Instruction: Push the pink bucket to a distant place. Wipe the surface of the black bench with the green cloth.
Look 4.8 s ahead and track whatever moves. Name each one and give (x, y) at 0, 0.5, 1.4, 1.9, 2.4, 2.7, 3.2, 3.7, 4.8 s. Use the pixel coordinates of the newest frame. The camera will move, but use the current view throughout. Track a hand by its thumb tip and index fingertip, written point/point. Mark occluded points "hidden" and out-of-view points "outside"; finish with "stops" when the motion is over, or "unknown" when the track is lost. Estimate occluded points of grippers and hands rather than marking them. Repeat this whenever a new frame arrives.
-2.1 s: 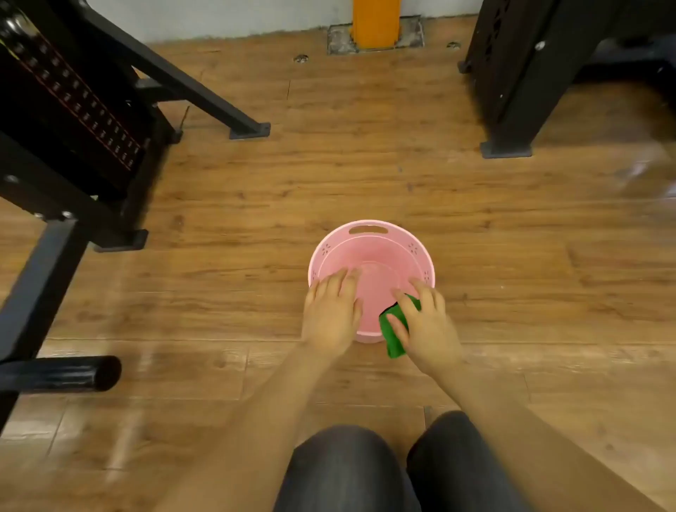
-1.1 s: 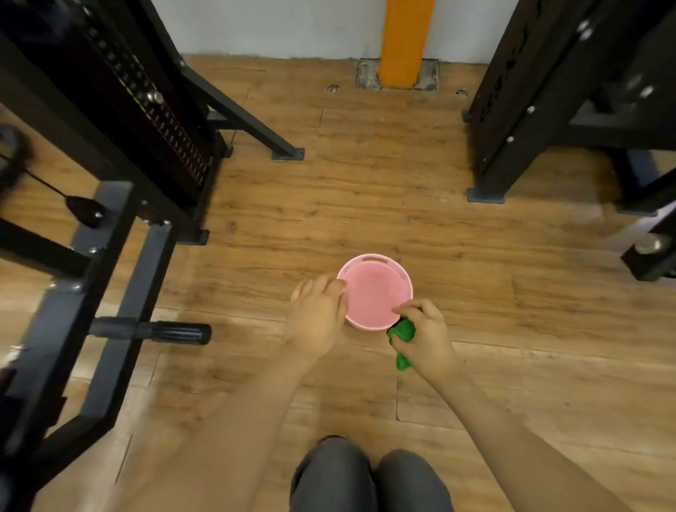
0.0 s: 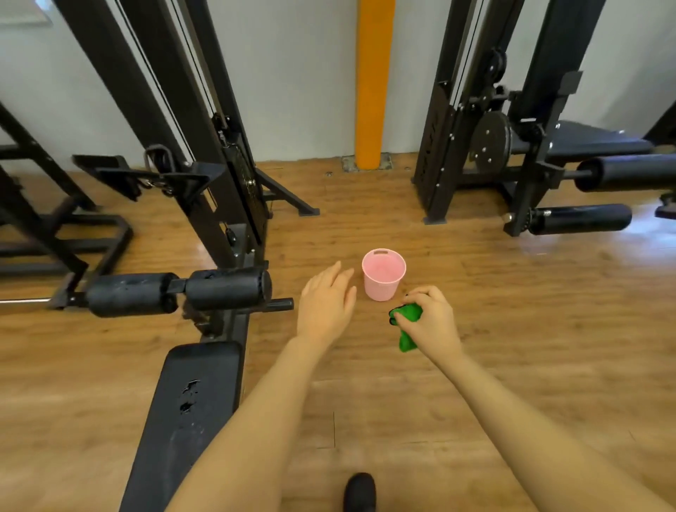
green cloth: (407, 324) outside outside outside outside outside outside outside outside
left hand: (351, 288)/(347, 269) outside/(270, 511) outside outside outside outside outside outside outside
right hand: (397, 319)/(401, 307) outside outside outside outside outside outside outside outside

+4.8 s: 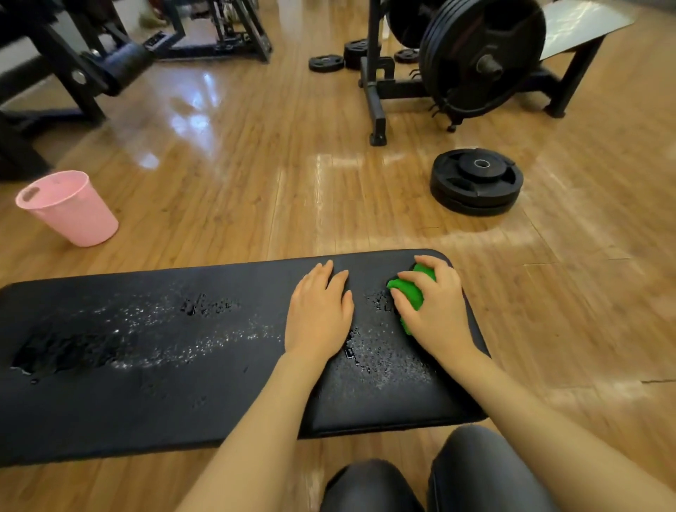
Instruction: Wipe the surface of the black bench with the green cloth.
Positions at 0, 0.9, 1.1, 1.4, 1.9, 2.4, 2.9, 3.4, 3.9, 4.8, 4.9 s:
green cloth: (409, 295) (417, 275) (413, 259) (415, 274) (408, 266) (411, 273) (428, 279) (433, 263) (420, 248) (408, 261) (411, 277)
right hand: (393, 291)/(399, 278) (402, 286)/(415, 261) (402, 269)/(415, 237) (404, 285)/(422, 266) (401, 268)/(403, 254) (405, 275)/(403, 262) (426, 286)/(424, 279) (431, 262)/(432, 255) (416, 245)/(418, 239) (409, 262)/(409, 259) (411, 284)/(409, 276)

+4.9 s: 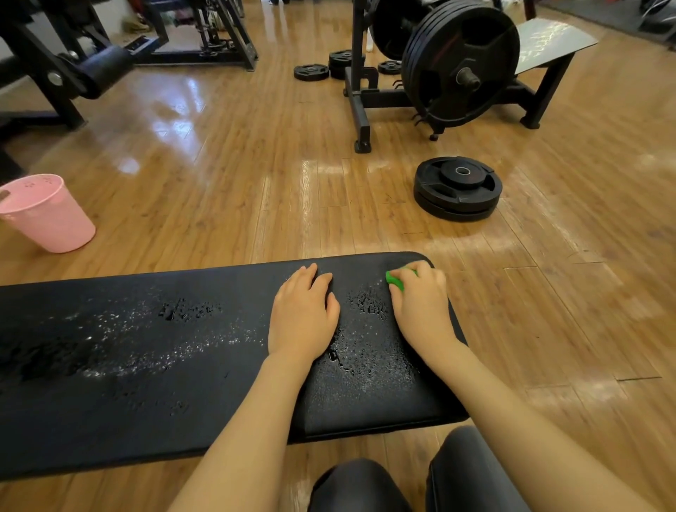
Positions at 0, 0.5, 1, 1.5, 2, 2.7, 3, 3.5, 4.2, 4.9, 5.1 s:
green cloth: (394, 280) (378, 255) (373, 261) (378, 284) (366, 265) (361, 270) (364, 281) (350, 252) (341, 264) (335, 268) (332, 261)
left hand: (328, 293)/(325, 273) (327, 294)/(325, 274) (327, 295)/(325, 276) (328, 294)/(325, 275) (328, 294)/(325, 274) (327, 295)/(325, 276) (328, 293)/(325, 272) (303, 290)/(294, 267) stops
right hand: (394, 286)/(392, 278) (380, 252)/(381, 252) (374, 257)/(374, 253) (375, 288)/(374, 279) (360, 264)/(365, 261) (358, 266)/(359, 263) (359, 280)/(359, 278) (348, 247)/(349, 246) (338, 259)/(339, 258) (332, 264)/(332, 262) (328, 254)/(330, 252)

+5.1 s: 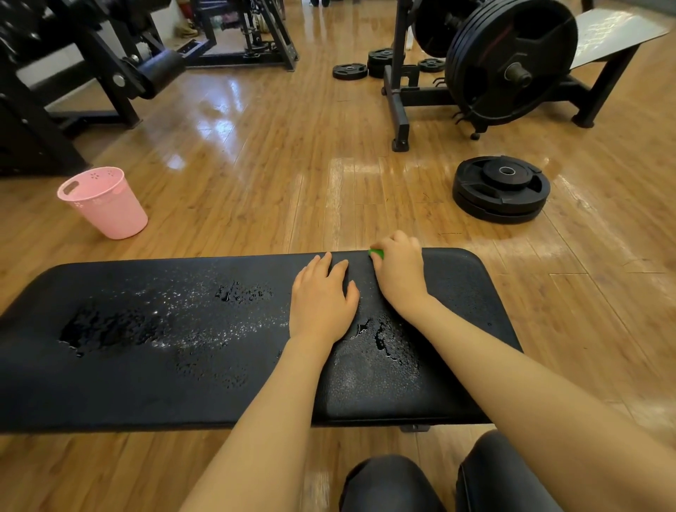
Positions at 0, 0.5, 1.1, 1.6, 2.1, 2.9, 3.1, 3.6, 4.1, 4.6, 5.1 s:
green cloth: (377, 253) (381, 284) (371, 271) (374, 298) (383, 323) (398, 322) (396, 289) (403, 305) (410, 320) (407, 292) (416, 280)
left hand: (349, 280)/(340, 257) (347, 278)/(339, 257) (328, 284)/(321, 263) (328, 285)/(323, 264) (331, 297)/(324, 273) stops
right hand: (375, 246)/(375, 245) (377, 283)/(374, 279) (366, 266)/(365, 262) (368, 293)/(366, 290) (374, 319)/(373, 313) (390, 322)/(389, 317) (391, 288)/(390, 284) (395, 302)/(394, 297) (404, 324)/(403, 318) (402, 292)/(401, 287) (411, 281)/(411, 275)

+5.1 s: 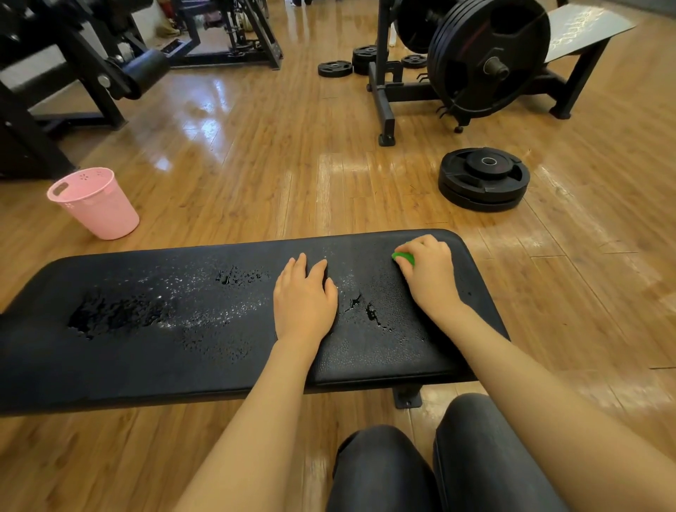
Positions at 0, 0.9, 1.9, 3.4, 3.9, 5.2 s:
green cloth: (404, 258) (416, 268) (444, 293) (460, 281) (461, 301) (452, 333)
left hand: (326, 276)/(318, 256) (325, 277)/(318, 257) (325, 276)/(318, 257) (324, 277)/(318, 257) (325, 277)/(318, 258) (323, 293)/(317, 272)
right hand: (399, 259)/(398, 254) (411, 267)/(410, 262) (436, 300)/(436, 292) (451, 282)/(449, 278) (455, 301)/(453, 296) (448, 335)/(446, 328)

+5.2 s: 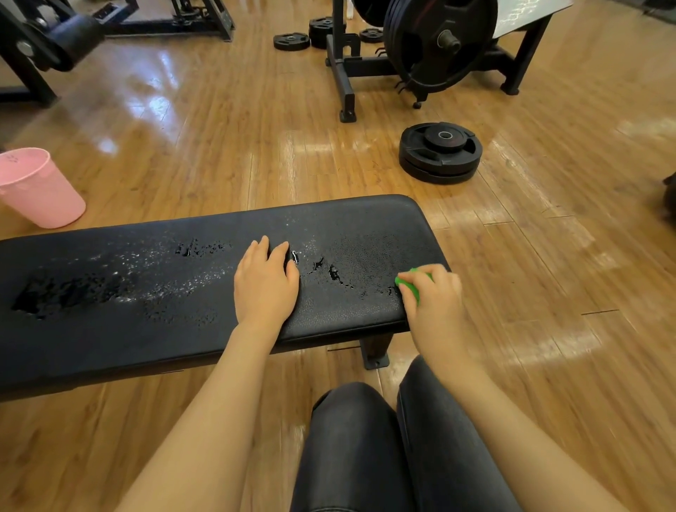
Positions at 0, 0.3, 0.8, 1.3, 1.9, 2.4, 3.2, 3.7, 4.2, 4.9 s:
green cloth: (408, 286) (389, 264) (387, 296) (367, 258) (351, 251) (355, 297) (338, 300) (321, 232) (336, 241) (314, 222)
left hand: (287, 259)/(280, 240) (288, 259)/(281, 240) (288, 259)/(281, 241) (288, 258)/(281, 240) (288, 258)/(281, 240) (288, 258)/(281, 240) (288, 258)/(281, 240) (289, 258)/(282, 239) (293, 240)/(283, 228) (319, 229)/(316, 207)
right hand: (404, 288)/(403, 282) (388, 263)/(386, 258) (384, 299)/(383, 291) (363, 258)/(363, 254) (348, 250)/(348, 245) (350, 304)/(348, 294) (333, 309)/(331, 298) (304, 230)/(317, 208) (358, 225)/(356, 216) (353, 225)/(351, 212)

